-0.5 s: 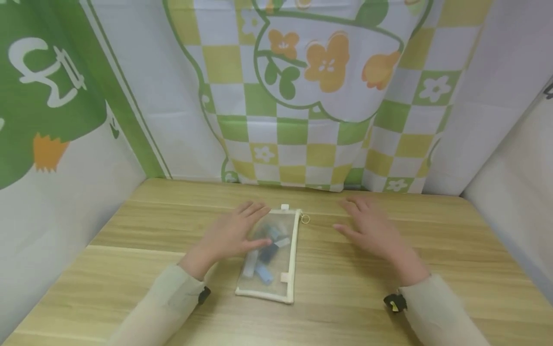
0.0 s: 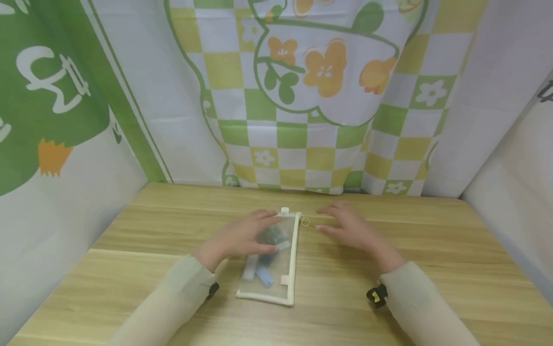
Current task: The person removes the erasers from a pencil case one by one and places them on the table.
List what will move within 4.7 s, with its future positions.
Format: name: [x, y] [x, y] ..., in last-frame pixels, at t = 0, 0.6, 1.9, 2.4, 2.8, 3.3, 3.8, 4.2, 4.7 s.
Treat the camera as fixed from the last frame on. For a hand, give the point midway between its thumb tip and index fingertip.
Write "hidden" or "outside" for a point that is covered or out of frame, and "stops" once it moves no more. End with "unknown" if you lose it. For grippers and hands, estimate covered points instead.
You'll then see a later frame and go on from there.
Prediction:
right hand: [309, 217] [301, 220] [297, 223] stops

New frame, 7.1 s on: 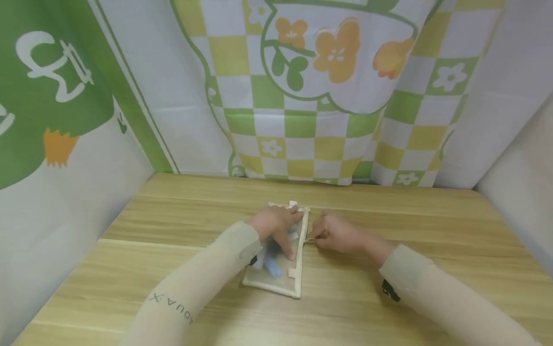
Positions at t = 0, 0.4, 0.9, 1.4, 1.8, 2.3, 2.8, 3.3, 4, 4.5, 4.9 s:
right hand: [304, 239] [303, 245] [303, 250] [302, 253] [301, 264] [302, 273] [302, 279] [303, 283] [305, 291] [302, 291] [302, 259]

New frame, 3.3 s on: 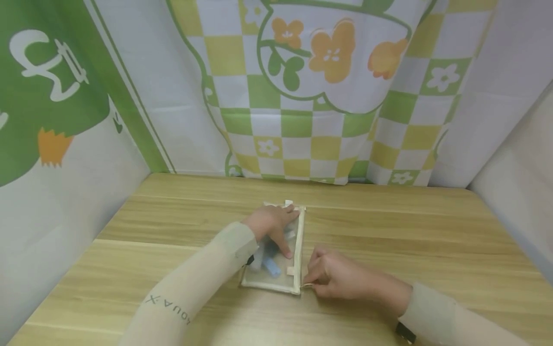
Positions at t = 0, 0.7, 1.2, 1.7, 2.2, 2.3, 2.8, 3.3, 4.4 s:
translucent mesh pencil case: [276, 249] [277, 249] [277, 249] [277, 250] [276, 248] [276, 248] [276, 245] [269, 244] [260, 250]
right hand: [299, 282] [301, 289] [299, 289] [299, 258] [297, 252] [297, 252] [292, 245] [283, 231] [283, 240]

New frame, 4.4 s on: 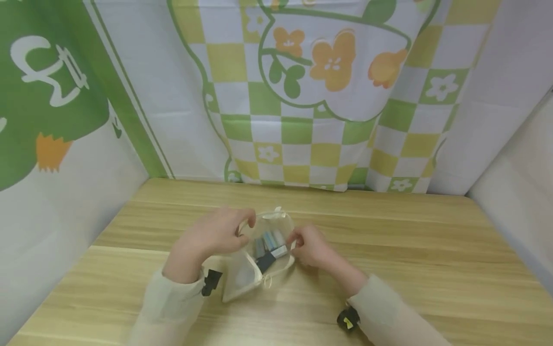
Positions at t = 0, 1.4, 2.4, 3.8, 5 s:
left hand: [241, 233] [252, 241] stops
right hand: [282, 247] [284, 255] [255, 281] stops

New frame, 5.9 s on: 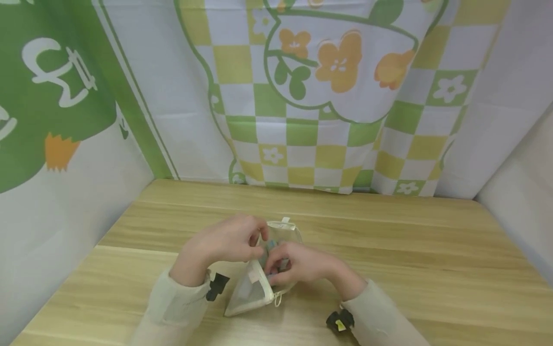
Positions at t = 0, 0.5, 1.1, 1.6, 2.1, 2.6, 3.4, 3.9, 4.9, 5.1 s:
light blue eraser: [272, 276] [276, 271] [282, 264] [286, 260] [294, 252] [301, 244] [316, 234] [325, 232] [342, 231] [345, 232]
right hand: [261, 276] [264, 271] [268, 264] [273, 259] [280, 252] [287, 246] [302, 235] [313, 233] [327, 233] [331, 233]

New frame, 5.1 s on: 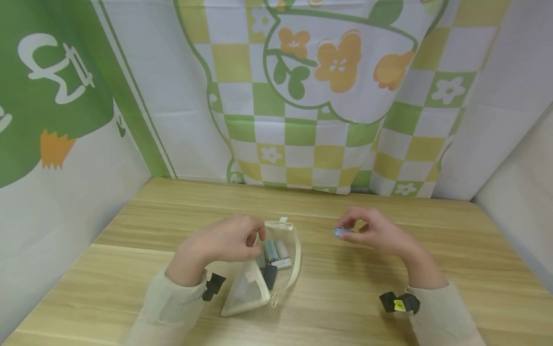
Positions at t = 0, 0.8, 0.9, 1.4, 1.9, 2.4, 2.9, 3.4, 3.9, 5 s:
light blue eraser: [343, 233] [348, 233] [349, 233] [351, 238] [352, 242] [350, 245] [349, 250] [348, 251] [348, 250] [345, 254]
right hand: [328, 233] [334, 233] [335, 233] [338, 237] [337, 242] [336, 245] [336, 250] [336, 250] [335, 250] [315, 243]

